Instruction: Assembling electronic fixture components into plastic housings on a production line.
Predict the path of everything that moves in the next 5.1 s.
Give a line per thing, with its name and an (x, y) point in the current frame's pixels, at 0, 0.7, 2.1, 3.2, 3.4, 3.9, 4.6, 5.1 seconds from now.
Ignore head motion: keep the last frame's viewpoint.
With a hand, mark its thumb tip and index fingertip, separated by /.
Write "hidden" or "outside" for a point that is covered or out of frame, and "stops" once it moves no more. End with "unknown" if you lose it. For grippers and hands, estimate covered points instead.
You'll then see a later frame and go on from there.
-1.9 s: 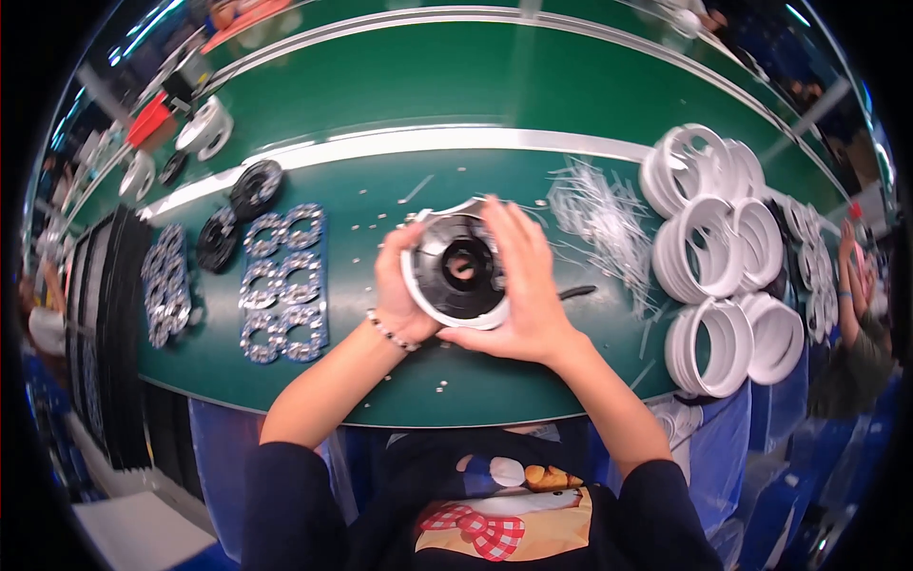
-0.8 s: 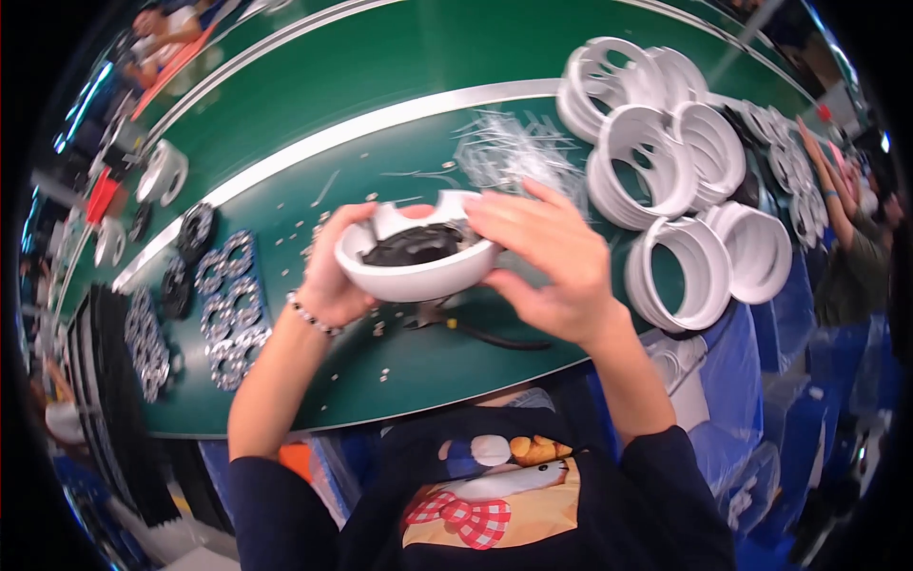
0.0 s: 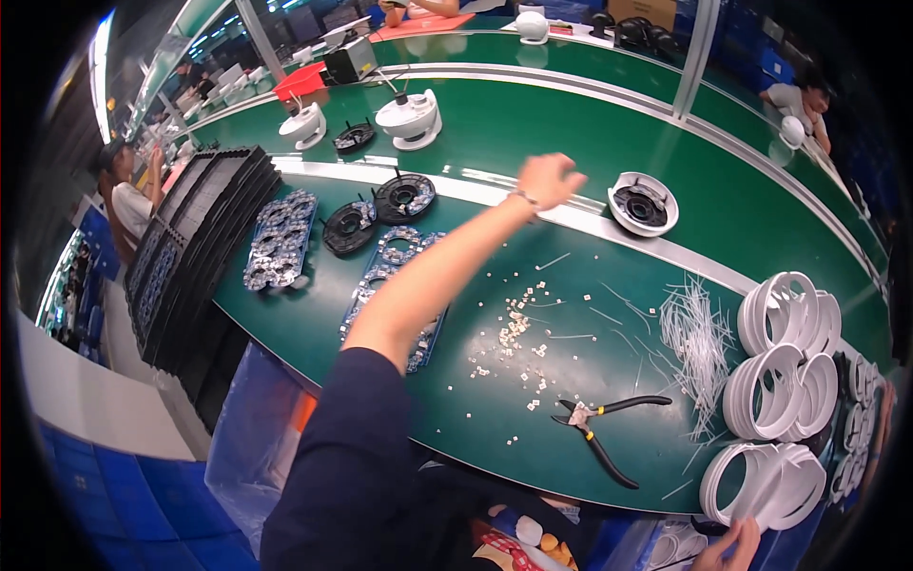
white plastic housing ring: (770, 488) (607, 419) (589, 364) (601, 367) (608, 355) (608, 367) (664, 261) (663, 195)
black disc with circuit board: (404, 198) (459, 173) (588, 362) (599, 366) (607, 356) (603, 360) (666, 259) (662, 195)
left hand: (577, 178)/(569, 158) (453, 161)/(446, 147) (547, 277)/(617, 311) (566, 305)/(613, 308) (568, 275)/(616, 293) (566, 293)/(598, 315) (616, 208)/(640, 225) (637, 168)/(638, 181)
right hand: (744, 517)/(746, 517) (574, 473)/(625, 390) (556, 418)/(639, 316) (551, 397)/(649, 320) (572, 391)/(622, 331) (608, 388)/(627, 356) (597, 430)/(657, 352) (609, 480)/(624, 401)

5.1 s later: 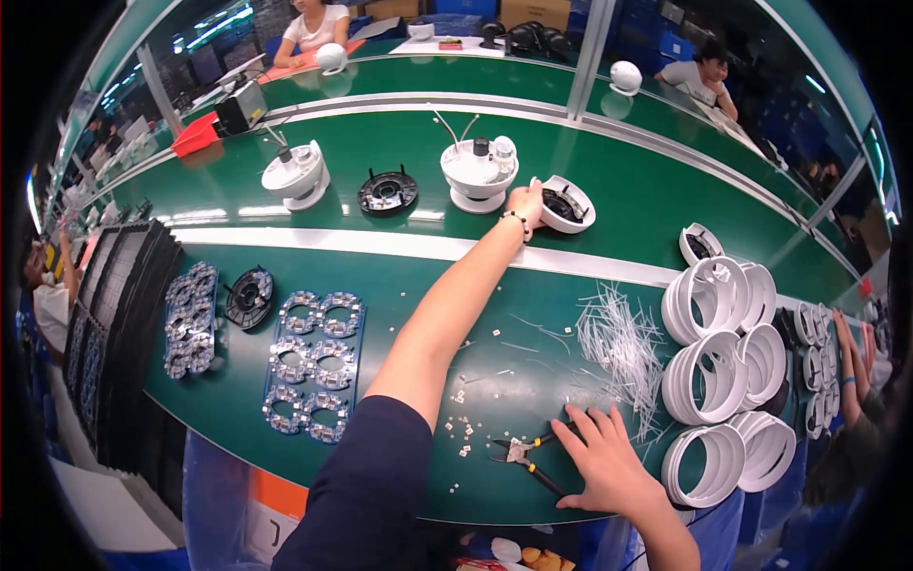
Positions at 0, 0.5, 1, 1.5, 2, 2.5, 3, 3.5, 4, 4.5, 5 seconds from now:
white plastic housing ring: (564, 206) (582, 189) stops
black disc with circuit board: (562, 206) (581, 189) stops
black and yellow cutting pliers: (538, 455) (624, 482) (572, 111) (552, 141) (567, 147) (625, 125) (585, 110) (500, 106) (471, 116) (470, 135) (518, 104)
black disc with circuit board: (387, 193) (387, 193) (387, 193) (387, 193) (387, 193) (481, 185) (452, 206) (311, 236) (297, 227) stops
left hand: (533, 180)/(536, 191) (523, 157)/(520, 151) (494, 164)/(481, 165) (511, 147)/(503, 147) (533, 152)/(528, 151) (519, 200)/(505, 179) (464, 249)/(460, 220) (320, 271)/(314, 244) (373, 179)/(362, 171) (437, 151)/(428, 159) (465, 130)/(456, 140)
right hand: (565, 497)/(558, 424) (667, 485)/(670, 453) (614, 115)/(588, 82) (587, 134)/(561, 118) (597, 143)/(582, 129) (656, 130)/(643, 108) (625, 114)/(607, 88) (538, 101)/(518, 81) (509, 107)/(489, 91) (504, 125)/(482, 111) (546, 106)/(541, 93)

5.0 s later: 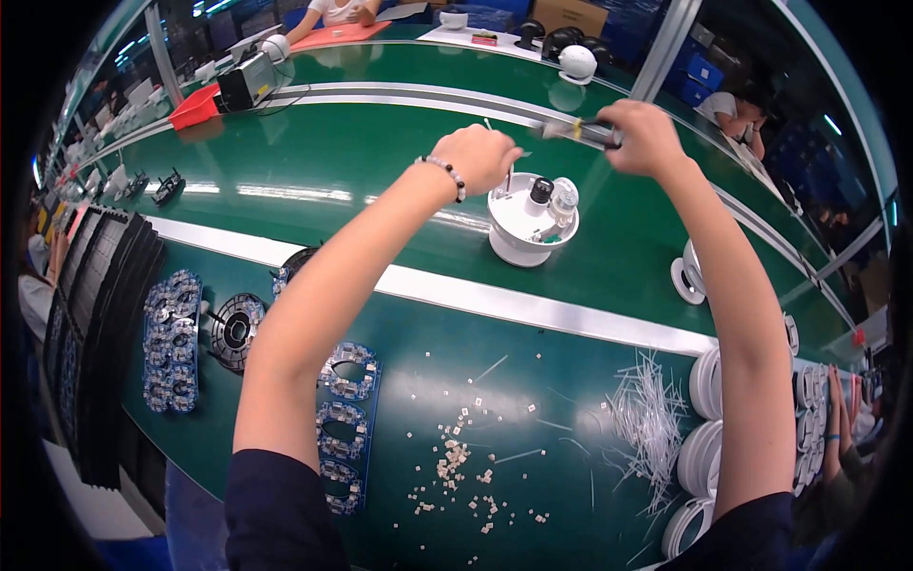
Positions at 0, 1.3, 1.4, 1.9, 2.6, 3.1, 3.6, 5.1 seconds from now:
black and yellow cutting pliers: (578, 131) (565, 504) (553, 506) (585, 517) stops
black disc with circuit board: (300, 273) (306, 255) (312, 265) (247, 275) (371, 379) (382, 353) (595, 424) (504, 496)
white plastic housing ring: (704, 528) (704, 528) (704, 528) (716, 537) (708, 521) (626, 533) (585, 515) (504, 473)
left hand: (519, 155)/(504, 165) (309, 235)/(304, 212) (316, 239)/(310, 216) (255, 223)/(177, 187) (341, 249)/(250, 191) (339, 222)/(355, 186) (525, 334)/(516, 254) (449, 416)/(517, 404)
right hand: (614, 142)/(610, 126) (550, 519)/(589, 499) (543, 520)/(584, 499) (667, 544)/(689, 535) (677, 532)/(681, 528) outside/(601, 569) (547, 555)/(591, 474) (462, 502)/(561, 410)

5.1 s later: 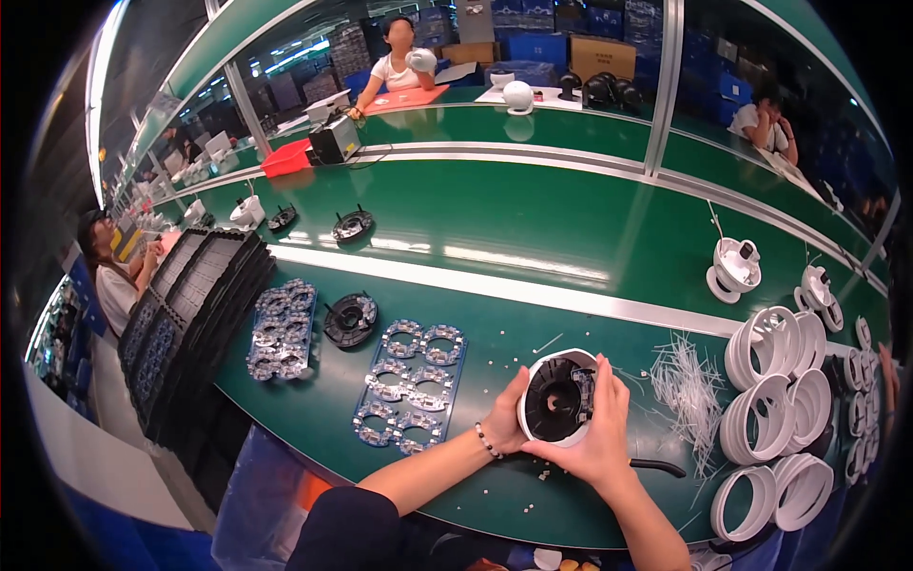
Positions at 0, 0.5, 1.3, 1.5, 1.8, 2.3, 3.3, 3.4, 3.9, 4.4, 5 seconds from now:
black disc with circuit board: (559, 400) (560, 389) (574, 394) (570, 397) (578, 399) (596, 302) (681, 266) stops
white plastic housing ring: (562, 400) (560, 389) (575, 392) (574, 396) (579, 400) (592, 302) (681, 266) stops
black disc with circuit board: (352, 226) (352, 226) (352, 226) (352, 226) (352, 226) (352, 226) (352, 226) (352, 226) (479, 235) (497, 237) (631, 406)
white plastic housing ring: (746, 502) (746, 502) (746, 502) (746, 502) (746, 502) (746, 502) (738, 508) (749, 509) (658, 471) (654, 470) (634, 375)
left hand: (521, 364)/(576, 367) (518, 356)/(562, 351) (527, 349)/(548, 353) (527, 357)/(541, 349) (526, 366)/(538, 355) (527, 284)/(531, 290) (479, 195)/(476, 190) (477, 209)/(476, 209) (458, 218)/(437, 202) (470, 224)/(457, 213) (555, 339)/(552, 319)
right hand: (529, 448)/(607, 358) (527, 441)/(590, 367) (587, 435)/(581, 429) (588, 442)/(581, 425) (602, 409)/(630, 367) (718, 507)/(738, 493) (725, 532)/(726, 531) (733, 543)/(735, 543) (620, 513)/(635, 502) (626, 521)/(676, 437) (597, 438)/(684, 346)

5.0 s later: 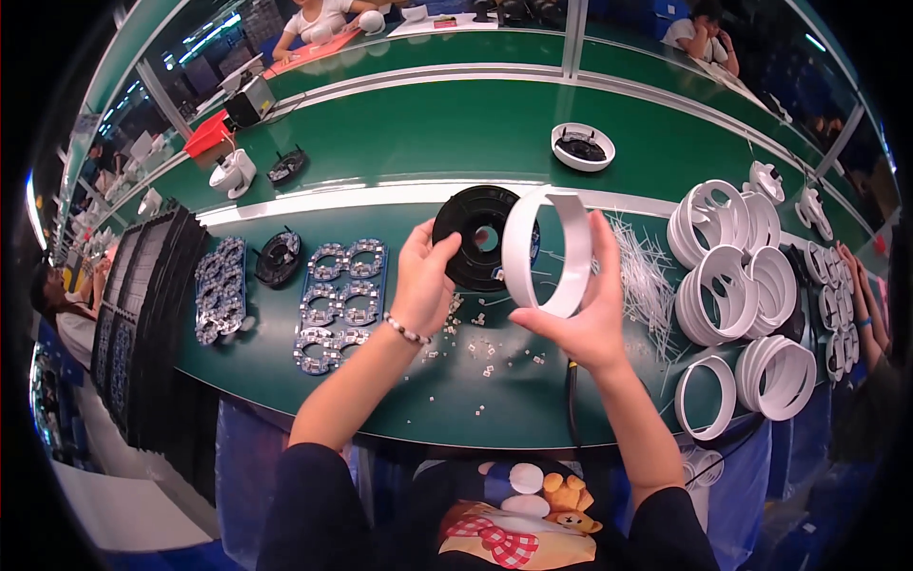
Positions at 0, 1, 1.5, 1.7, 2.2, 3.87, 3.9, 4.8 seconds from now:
black disc with circuit board: (485, 238) (456, 303) (467, 306) (482, 291) (537, 274) (535, 150) stops
white plastic housing ring: (548, 254) (465, 302) (470, 300) (482, 283) (535, 277) (535, 150) stops
black disc with circuit board: (287, 167) (287, 167) (287, 167) (287, 167) (287, 167) (436, 170) (443, 176) (510, 331)
white plastic housing ring: (706, 397) (706, 397) (706, 397) (706, 397) (706, 397) (594, 364) (594, 366) (507, 323)
left hand: (456, 229)/(453, 212) (398, 252)/(482, 252) (432, 275)/(478, 257) (433, 251)/(481, 239) (492, 231)/(521, 254) (407, 154)/(411, 156) (411, 162)/(415, 163) (450, 269)/(520, 276)
right hand: (512, 319)/(594, 216) (460, 358)/(510, 243) (458, 351)/(527, 249) (466, 336)/(517, 238) (552, 317)/(549, 276) (565, 419)/(584, 344) (570, 420)/(593, 335) (481, 381)/(557, 269)

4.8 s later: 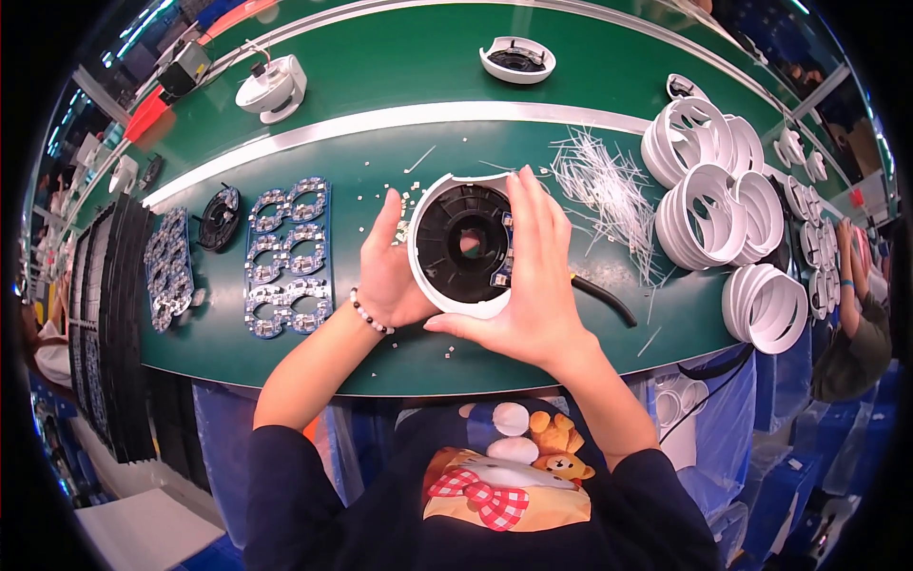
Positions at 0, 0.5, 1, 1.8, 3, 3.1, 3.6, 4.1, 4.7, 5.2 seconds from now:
black and yellow cutting pliers: (573, 285) (573, 285) (573, 285) (573, 285) (447, 4) (443, 9) (442, 25) outside (544, 60) (577, 272)
black disc with circuit board: (468, 243) (431, 235) (428, 245) (497, 114) (455, 26) stops
white plastic housing ring: (469, 244) (489, 229) (445, 248) (495, 119) (460, 26) stops
black disc with circuit board: (151, 170) (151, 170) (151, 170) (151, 170) (151, 170) (151, 170) (151, 170) (151, 170) (227, 128) (252, 91)
left hand: (397, 189)/(481, 191) (399, 191)/(465, 181) (371, 190)/(472, 193) (444, 95)/(466, 102) (356, 46)/(348, 47) (366, 36)/(359, 37) (399, 22)/(396, 25) (466, 51)/(485, 44) (236, 126)/(224, 113) (238, 82)/(233, 81)
right hand: (447, 316)/(524, 176) (479, 302)/(556, 170) (449, 312)/(502, 175) (521, 348)/(587, 263) (490, 15)/outside (482, 16)/outside (479, 21)/(454, 7) outside (575, 98)/(556, 37) (574, 325)/(598, 277)

